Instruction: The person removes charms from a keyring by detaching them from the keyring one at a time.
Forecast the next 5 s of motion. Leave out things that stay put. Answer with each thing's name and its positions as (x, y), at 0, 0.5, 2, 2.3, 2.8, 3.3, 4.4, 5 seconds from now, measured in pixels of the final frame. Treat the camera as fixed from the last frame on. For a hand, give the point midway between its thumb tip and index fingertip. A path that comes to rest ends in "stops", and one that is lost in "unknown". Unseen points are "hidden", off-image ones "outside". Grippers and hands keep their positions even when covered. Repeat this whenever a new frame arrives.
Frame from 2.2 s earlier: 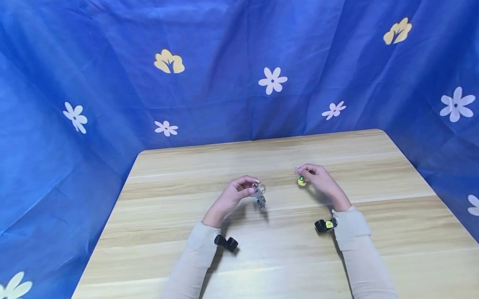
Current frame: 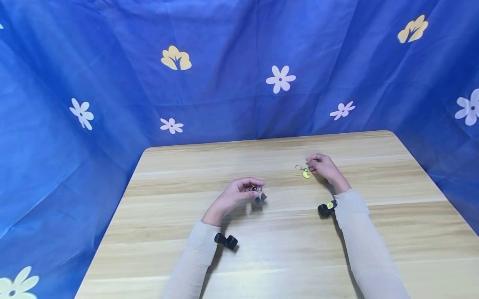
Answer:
right hand: (296, 160) (296, 159) (255, 181) (251, 184) (251, 186) (252, 191) stops

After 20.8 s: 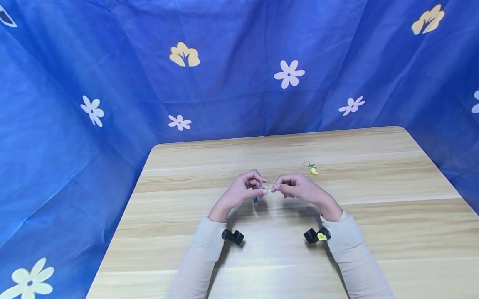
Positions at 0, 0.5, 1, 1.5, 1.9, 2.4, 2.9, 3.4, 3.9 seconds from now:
gray-blue charm with gold ring: hidden hidden hidden hidden hidden (289, 187) (288, 191) (288, 193) (298, 179)
right hand: (263, 190) (263, 191) (262, 192) (264, 189) (264, 190) (265, 193) (266, 198) (265, 198) (284, 173)

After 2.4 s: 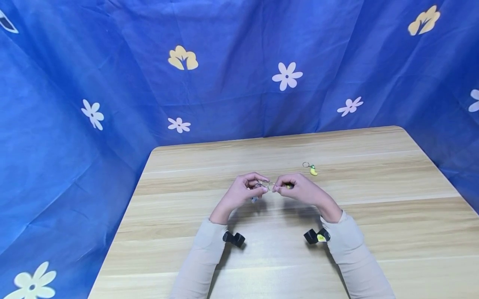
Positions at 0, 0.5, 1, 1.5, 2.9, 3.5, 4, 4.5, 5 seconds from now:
gray-blue charm with gold ring: (288, 187) (288, 192) (287, 194) (298, 179) (328, 175) stops
right hand: (264, 193) (266, 199) (265, 199) (283, 173) (322, 167) (317, 159) (316, 158) (327, 158) (319, 158)

